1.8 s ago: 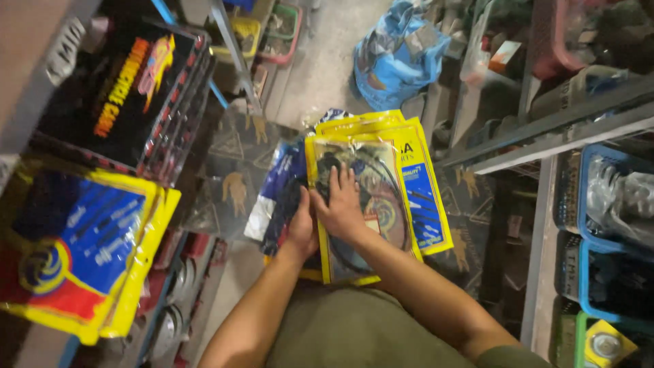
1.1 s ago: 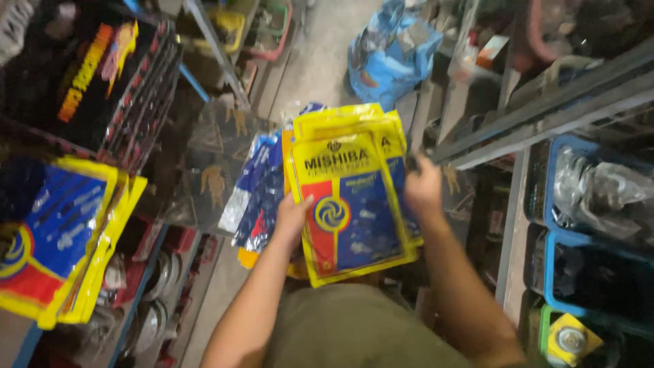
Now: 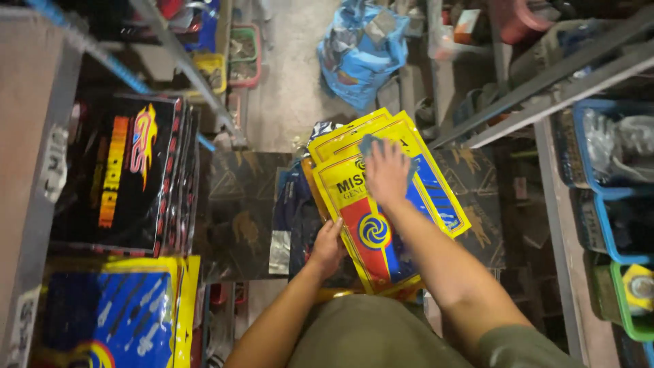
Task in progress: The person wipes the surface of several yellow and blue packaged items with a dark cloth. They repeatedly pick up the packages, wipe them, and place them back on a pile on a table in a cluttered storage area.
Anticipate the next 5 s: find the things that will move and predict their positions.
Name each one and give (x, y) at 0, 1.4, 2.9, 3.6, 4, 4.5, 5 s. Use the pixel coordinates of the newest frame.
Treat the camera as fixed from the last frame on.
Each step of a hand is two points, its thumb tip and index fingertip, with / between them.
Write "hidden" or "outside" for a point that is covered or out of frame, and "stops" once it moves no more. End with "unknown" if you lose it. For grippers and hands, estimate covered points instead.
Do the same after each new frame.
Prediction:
dark cloth: (372, 146) (427, 176) (382, 171) (353, 170) (388, 147) (357, 212) (424, 186)
yellow and blue Mishiba cable package: (373, 220) (382, 231) (388, 219) (392, 220) (387, 219) (396, 198) (382, 208)
left hand: (342, 218)/(347, 218) (340, 221)/(335, 220) (341, 225)/(335, 216) (346, 235)/(345, 222) (340, 223)/(343, 218) (319, 203)/(345, 205) (351, 217)/(348, 210)
right hand: (368, 159)/(373, 143) (408, 187)/(427, 173) (388, 187)/(380, 169) (356, 183)/(348, 171) (383, 163)/(384, 144) (352, 238)/(346, 216) (412, 208)/(415, 188)

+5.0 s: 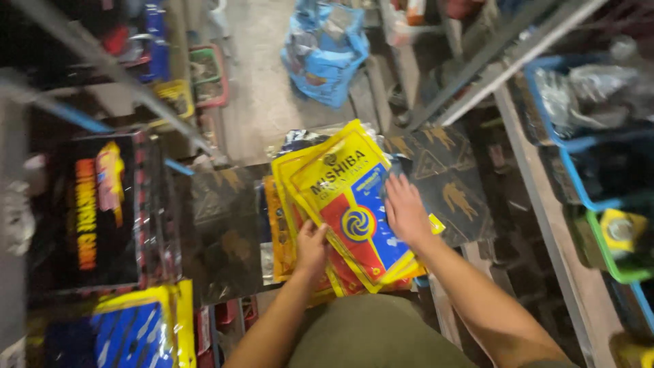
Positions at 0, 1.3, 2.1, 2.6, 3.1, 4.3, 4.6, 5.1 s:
dark cloth: (393, 178) (368, 173) (385, 217) (324, 189) (401, 237) hidden hidden hidden
yellow and blue Mishiba cable package: (358, 208) (371, 222) (365, 220) (366, 211) (361, 211) outside outside outside
left hand: (329, 224)/(326, 217) (338, 235)/(332, 229) (321, 225)/(330, 232) (317, 220)/(330, 226) (339, 225)/(335, 218) outside outside outside
right hand: (386, 202)/(386, 181) (370, 197)/(360, 183) (397, 233)/(381, 226) (328, 213)/(318, 191) (408, 247)/(392, 236) (256, 301)/(243, 283) (247, 278)/(247, 269) (221, 274)/(211, 263)

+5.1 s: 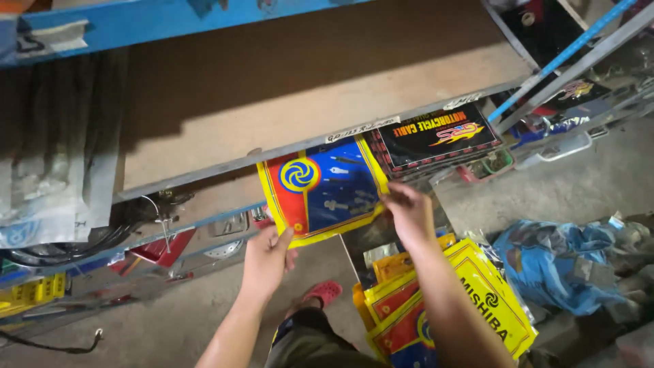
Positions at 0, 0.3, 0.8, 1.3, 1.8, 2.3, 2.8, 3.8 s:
dark cloth: hidden hidden hidden hidden hidden (454, 353) outside (428, 258)
yellow and blue Mishiba cable package: (321, 176) (322, 167) (320, 165) (318, 165) (275, 126) stops
yellow and blue Mishiba cable package: (455, 317) (455, 317) (455, 317) (455, 317) (455, 317) (449, 313) (446, 323) (433, 330)
left hand: (289, 229)/(294, 240) (282, 195)/(280, 218) (283, 203)/(280, 204) (280, 201)/(276, 201) (337, 220)/(331, 198) (417, 287)/(424, 266) (403, 280)/(405, 268) (389, 280)/(389, 284)
right hand: (380, 199)/(384, 189) (385, 163)/(386, 155) (377, 181)/(379, 175) (380, 179)/(384, 176) (394, 214)/(394, 207) (444, 346)/(458, 343) outside (408, 265)/(422, 251)

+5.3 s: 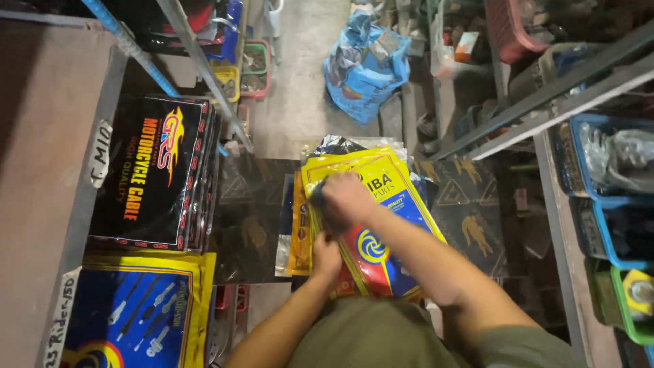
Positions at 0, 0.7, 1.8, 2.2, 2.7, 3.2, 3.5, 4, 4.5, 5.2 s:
dark cloth: (322, 197) (321, 207) (383, 175) (359, 244) (389, 190) (361, 252) (424, 242) (383, 175) (340, 239) (333, 195)
yellow and blue Mishiba cable package: (378, 225) (380, 225) (399, 243) (403, 240) (387, 234) (386, 227) (386, 225) (377, 233) (394, 223) (404, 225)
left hand: (337, 240)/(336, 229) (304, 220)/(328, 218) (343, 242)/(343, 241) (339, 238)/(341, 238) (340, 230)/(336, 230) (336, 231)/(340, 236) (341, 230)/(343, 234) (335, 232)/(335, 234) (319, 225)/(339, 228) (309, 235)/(339, 224)
right hand: (329, 202)/(330, 196) (318, 230)/(318, 207) (379, 193)/(380, 172) (368, 264)/(358, 244) (380, 208)/(385, 188) (359, 280)/(357, 253) (413, 260)/(423, 242) (374, 192)/(381, 172) (350, 263)/(339, 245) (340, 207)/(329, 193)

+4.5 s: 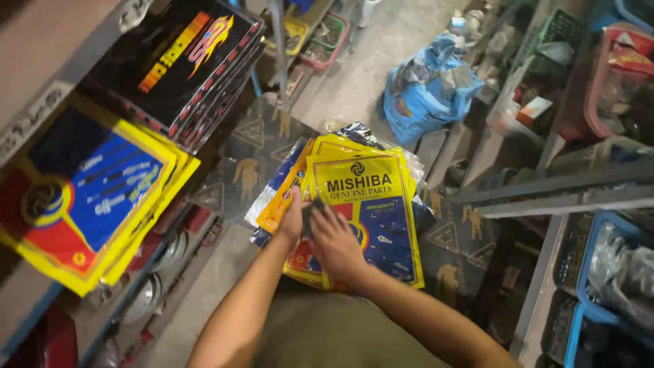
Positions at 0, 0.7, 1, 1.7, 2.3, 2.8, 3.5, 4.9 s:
dark cloth: (314, 215) (329, 171) (331, 219) (402, 183) (382, 261) (389, 186) (358, 197) (422, 157)
yellow and blue Mishiba cable package: (365, 220) (373, 225) (374, 222) (369, 221) (373, 212) (368, 217) (381, 222) (382, 212)
left hand: (299, 187)/(318, 205) (288, 195)/(324, 204) (291, 192)/(324, 203) (331, 212)/(329, 218) (331, 199)/(328, 210) (328, 208)/(327, 213) (338, 222)/(339, 227) (342, 214)/(342, 219)
right hand: (311, 240)/(310, 219) (329, 186)/(327, 168) (332, 237)/(330, 216) (388, 197)/(400, 180) (361, 267)/(383, 258) (373, 197)/(390, 182) (362, 213)/(355, 195) (407, 166)/(421, 153)

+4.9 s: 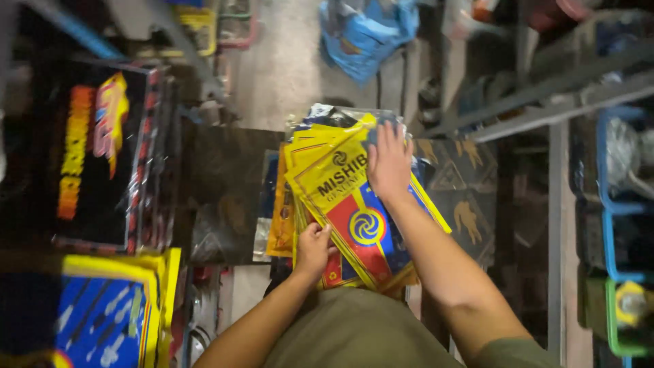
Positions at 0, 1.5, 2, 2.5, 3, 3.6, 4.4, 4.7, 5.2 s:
dark cloth: (383, 131) (351, 207) (369, 218) (363, 202) (397, 143) (357, 231) (360, 178) (356, 222) (514, 180)
yellow and blue Mishiba cable package: (368, 204) (378, 210) (386, 209) (382, 203) (378, 203) (385, 194) (392, 208) (397, 209) (471, 199)
left hand: (330, 224)/(332, 226) (322, 216)/(334, 232) (338, 221)/(333, 221) (336, 222)/(337, 227) (340, 218)/(341, 223) (317, 207)/(340, 216) (326, 216)/(346, 226) (333, 218)/(352, 219) (366, 204)/(347, 196)
right hand: (372, 147)/(379, 126) (361, 220)/(349, 205) (376, 236)/(365, 218) (366, 224)/(361, 202) (391, 160)/(394, 138) (359, 257)/(351, 238) (352, 204)/(357, 174) (361, 255)/(354, 220) (504, 212)/(502, 162)

